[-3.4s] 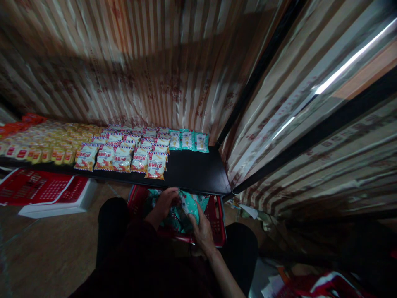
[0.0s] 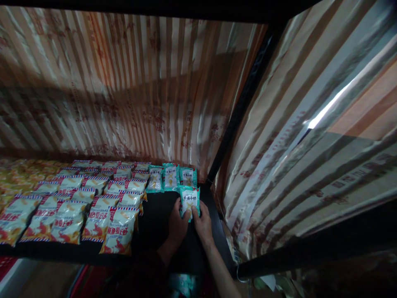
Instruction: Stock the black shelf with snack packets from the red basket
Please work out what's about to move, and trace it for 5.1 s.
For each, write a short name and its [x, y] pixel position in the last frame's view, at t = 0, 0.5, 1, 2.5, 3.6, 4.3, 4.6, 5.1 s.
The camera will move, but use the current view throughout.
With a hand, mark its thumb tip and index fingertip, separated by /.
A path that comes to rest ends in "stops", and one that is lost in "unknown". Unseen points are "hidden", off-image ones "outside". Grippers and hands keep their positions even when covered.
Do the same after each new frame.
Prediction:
teal snack packet: [190, 202] [191, 190] [192, 188] [202, 186] [201, 183] stops
left hand: [189, 211]/[180, 199] [188, 205]/[185, 194] [188, 205]/[186, 193] [195, 206]/[195, 192] [197, 204]/[197, 191] [194, 202]/[196, 193] [191, 224]/[195, 217] [186, 272]/[190, 255]

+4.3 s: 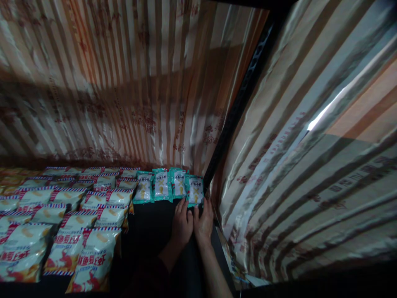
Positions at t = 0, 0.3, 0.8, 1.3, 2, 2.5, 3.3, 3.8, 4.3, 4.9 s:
left hand: [188, 212]/[189, 201] [184, 240]/[188, 231] outside/[182, 281] outside outside outside outside outside outside outside
right hand: [197, 206]/[203, 198] [192, 232]/[195, 221] [181, 294]/[176, 272] outside outside outside outside outside outside outside

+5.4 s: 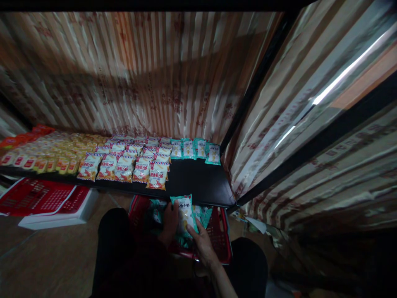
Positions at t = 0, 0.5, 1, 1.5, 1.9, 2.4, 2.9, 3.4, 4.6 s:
teal snack packet: [184, 214] [189, 209] [190, 208] [184, 208] [183, 209] [182, 212] [182, 213] [184, 211] [195, 214]
left hand: [176, 200]/[179, 206] [182, 209]/[181, 200] [191, 208]/[184, 198] [190, 201]/[187, 200] [178, 205]/[178, 203] [176, 200]/[184, 205] [177, 201]/[183, 205] unknown
right hand: [189, 224]/[189, 213] [191, 220]/[193, 209] [190, 222]/[194, 208] [191, 231]/[188, 213] [180, 235]/[178, 218] [189, 225]/[190, 211] [190, 225]/[191, 213] [185, 226]/[188, 210] [194, 221]/[197, 214]

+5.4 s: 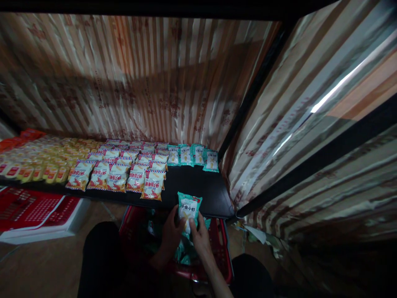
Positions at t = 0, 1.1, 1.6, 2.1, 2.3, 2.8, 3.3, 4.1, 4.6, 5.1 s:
teal snack packet: [189, 212] [188, 193] [190, 191] [184, 178] [182, 174] [179, 168] [178, 165] stops
left hand: [186, 219]/[180, 207] [188, 196]/[181, 188] [188, 193]/[182, 186] [181, 182]/[177, 176] [180, 178]/[175, 172] [179, 173]/[175, 167] [177, 171]/[175, 165] [178, 174]/[175, 167] [177, 173]/[174, 166] [181, 180]/[179, 172]
right hand: [192, 218]/[194, 209] [191, 198]/[195, 192] [193, 195]/[196, 189] [186, 183]/[188, 177] [184, 178]/[186, 173] [181, 171]/[182, 166] [179, 169]/[182, 164] [179, 169]/[181, 164] [179, 171]/[181, 166] [182, 176]/[186, 171]

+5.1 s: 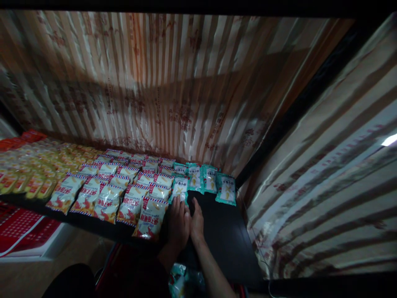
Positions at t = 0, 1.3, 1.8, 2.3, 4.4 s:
right hand: [188, 207]/[193, 199] outside unknown

